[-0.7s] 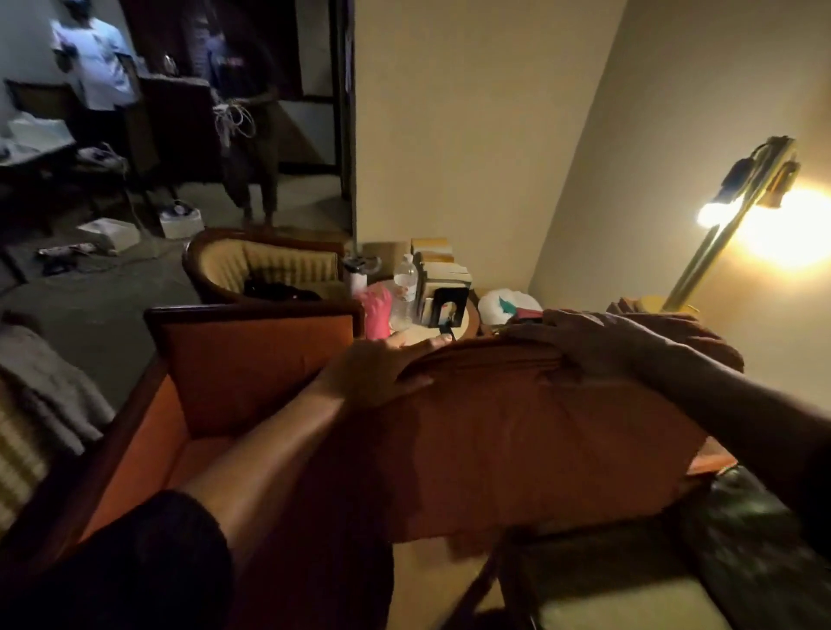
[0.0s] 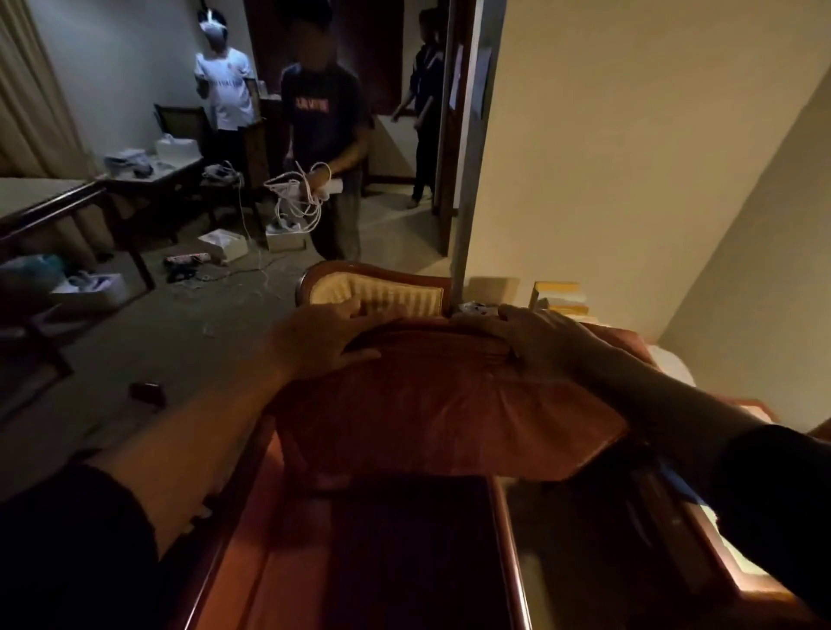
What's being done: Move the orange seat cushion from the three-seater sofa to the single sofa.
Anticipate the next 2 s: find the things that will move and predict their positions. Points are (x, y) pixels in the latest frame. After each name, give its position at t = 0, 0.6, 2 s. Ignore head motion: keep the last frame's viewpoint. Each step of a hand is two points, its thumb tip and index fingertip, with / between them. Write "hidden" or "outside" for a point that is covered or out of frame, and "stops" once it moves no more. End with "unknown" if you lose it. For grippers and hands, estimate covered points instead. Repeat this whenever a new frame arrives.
orange seat cushion: (448, 403) (338, 393) (362, 419)
left hand: (381, 350)/(401, 300) (283, 368)/(300, 332) (321, 402)/(321, 380)
right hand: (480, 367)/(456, 306) (355, 376)/(340, 331) (390, 406)/(394, 379)

